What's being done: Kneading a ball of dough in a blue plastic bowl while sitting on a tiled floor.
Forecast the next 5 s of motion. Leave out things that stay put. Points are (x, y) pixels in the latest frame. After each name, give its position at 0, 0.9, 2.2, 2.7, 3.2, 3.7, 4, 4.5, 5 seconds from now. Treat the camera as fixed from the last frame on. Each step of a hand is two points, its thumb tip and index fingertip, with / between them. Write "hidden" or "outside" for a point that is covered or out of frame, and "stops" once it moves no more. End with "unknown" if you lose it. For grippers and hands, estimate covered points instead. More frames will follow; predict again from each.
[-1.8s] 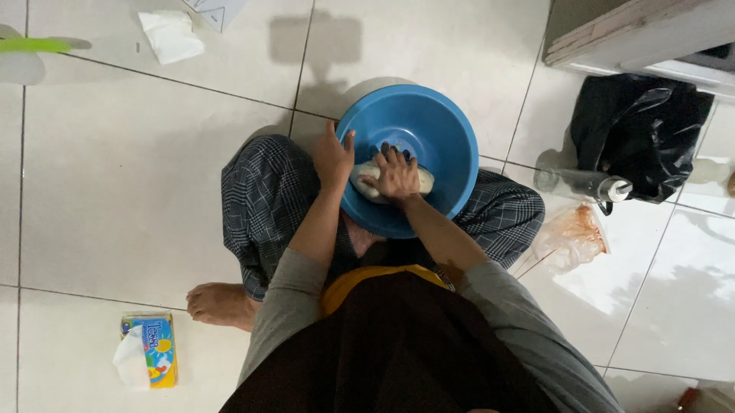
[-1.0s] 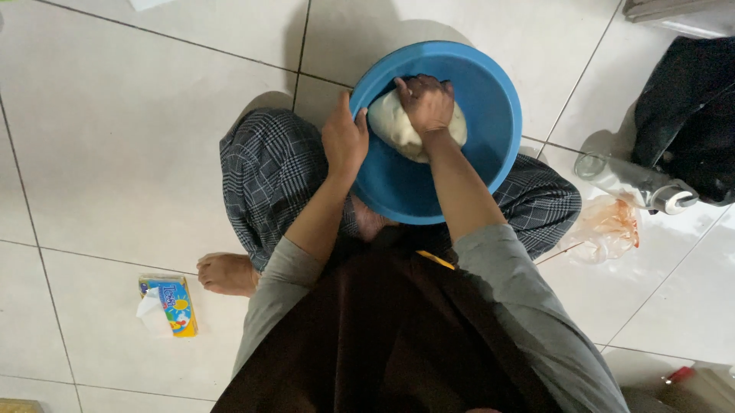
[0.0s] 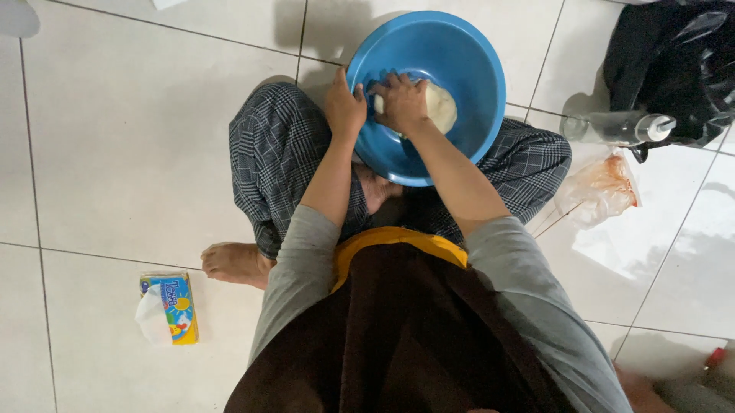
ball of pale dough: (420, 108) (424, 112) (428, 101) (424, 121) (421, 106) (412, 104) (407, 108) (406, 125) (410, 100)
right hand: (382, 115)/(376, 92) (399, 128)/(404, 108) (407, 81)/(409, 71) (427, 134)/(422, 109) (429, 103)/(445, 82) (423, 45)/(429, 65) (379, 89)/(397, 67) (376, 137)/(374, 112) (370, 89)/(383, 72)

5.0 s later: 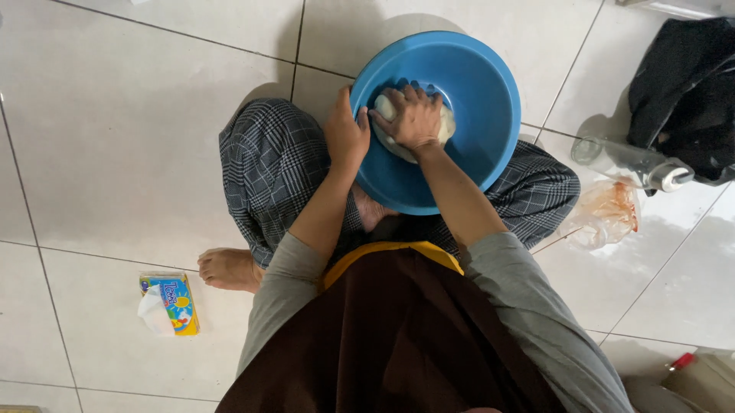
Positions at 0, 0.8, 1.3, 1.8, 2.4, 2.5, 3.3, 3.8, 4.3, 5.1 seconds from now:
ball of pale dough: (413, 125) (416, 134) (432, 152) (424, 148) (416, 139) (416, 136) (419, 113) (423, 122) (415, 140) (424, 165)
right hand: (373, 112)/(387, 95) (385, 131)/(398, 101) (440, 152)/(456, 141) (434, 166)/(443, 129) (374, 153)/(382, 133) (371, 147)/(380, 128) (376, 85)/(384, 88) (384, 98)/(390, 95) (400, 114)/(403, 118) (393, 188)/(399, 159)

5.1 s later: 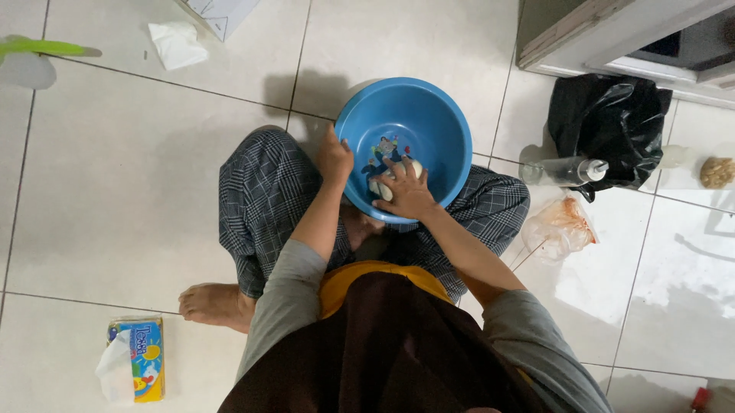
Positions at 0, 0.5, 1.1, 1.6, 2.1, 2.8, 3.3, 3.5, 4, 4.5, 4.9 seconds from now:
ball of pale dough: (399, 180) (396, 175) (396, 166) (397, 149) (400, 152) (403, 171) (403, 178) (403, 178) (399, 180) (400, 178) (402, 172)
left hand: (345, 141)/(330, 126) (343, 143)/(330, 130) (348, 140)/(339, 129) (351, 134)/(335, 123) (352, 137)/(338, 121) (350, 142)/(335, 126) (349, 142)/(333, 127) (348, 143)/(333, 127) (349, 146)/(333, 133) (348, 148)/(339, 139) (351, 148)/(342, 141)
right hand: (373, 202)/(377, 177) (371, 180)/(375, 164) (369, 148)/(380, 143) (367, 119)/(379, 118) (374, 117)/(389, 120) (376, 157)/(393, 147) (408, 182)/(421, 184) (416, 181)/(416, 159) (384, 171)/(398, 157) (385, 155)/(391, 157) (387, 141)/(393, 148)

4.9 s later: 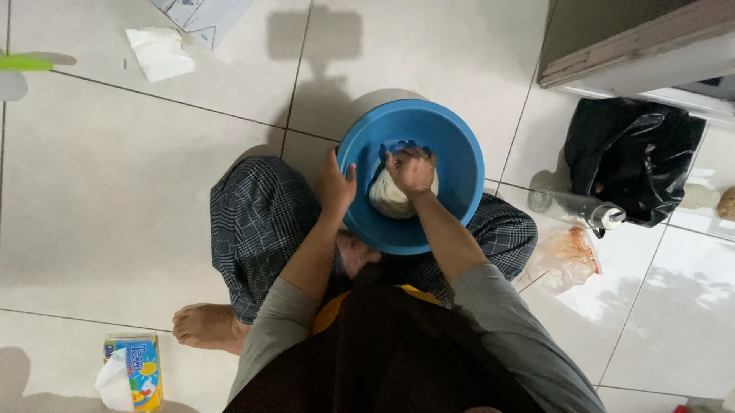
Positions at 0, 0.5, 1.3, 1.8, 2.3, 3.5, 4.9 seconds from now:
ball of pale dough: (401, 187) (403, 173) (406, 200) (403, 231) (401, 187) (399, 211) (394, 199)
left hand: (349, 162)/(340, 154) (352, 159)/(339, 149) (349, 162)/(335, 146) (350, 159)/(335, 137) (347, 162)/(333, 139) (351, 166)/(336, 145) (348, 170)/(336, 153)
right hand: (387, 155)/(393, 161) (387, 128)/(393, 143) (397, 161)/(410, 172) (415, 203)/(420, 224) (391, 213)/(387, 211) (378, 185)/(402, 194) (376, 181)/(379, 173)

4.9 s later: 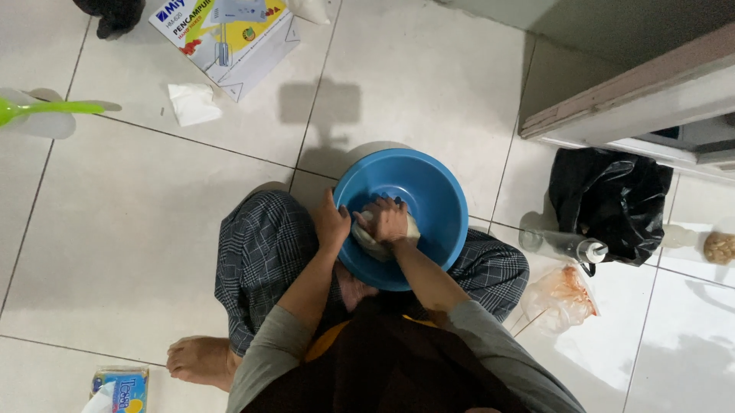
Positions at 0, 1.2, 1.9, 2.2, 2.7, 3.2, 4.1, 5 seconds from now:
ball of pale dough: (384, 232) (388, 221) (388, 243) (385, 240) (395, 210) (390, 211) (389, 226) (387, 211)
right hand: (367, 216)/(370, 209) (366, 185)/(372, 188) (356, 253)/(368, 221) (363, 254)/(375, 229) (409, 213)/(421, 207) (398, 219)/(412, 201) (363, 230)/(369, 218) (355, 191)/(368, 193)

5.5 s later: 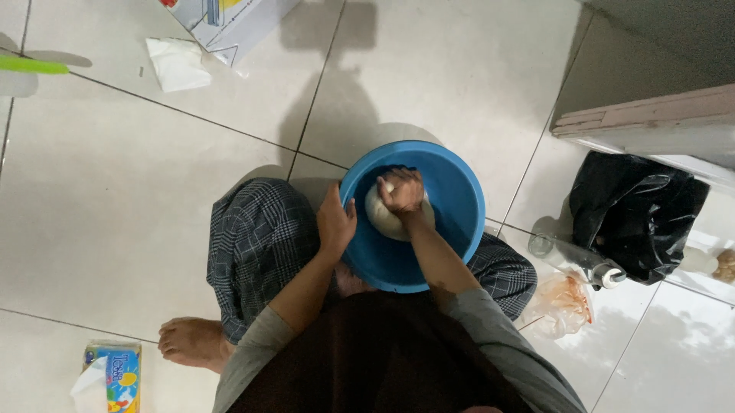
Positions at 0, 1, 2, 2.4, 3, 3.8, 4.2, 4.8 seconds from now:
ball of pale dough: (397, 210) (395, 234) (420, 253) (402, 239) (397, 215) (398, 212) (422, 221) (404, 228)
blue plastic bowl: (411, 216) (413, 212) (407, 214) (407, 211) (412, 209) (412, 212) (411, 209) (409, 200)
left hand: (350, 198)/(345, 190) (351, 192)/(337, 173) (348, 196)/(336, 178) (347, 194)/(337, 177) (350, 190)/(345, 176) (349, 192)/(348, 181) (349, 198)/(337, 179) (343, 191)/(328, 170)
right hand: (375, 177)/(383, 182) (369, 221)/(377, 206) (432, 256)/(428, 246) (382, 267)/(387, 229) (384, 207)/(380, 196) (401, 174)/(403, 182) (482, 210)/(460, 218) (420, 227)/(420, 203)

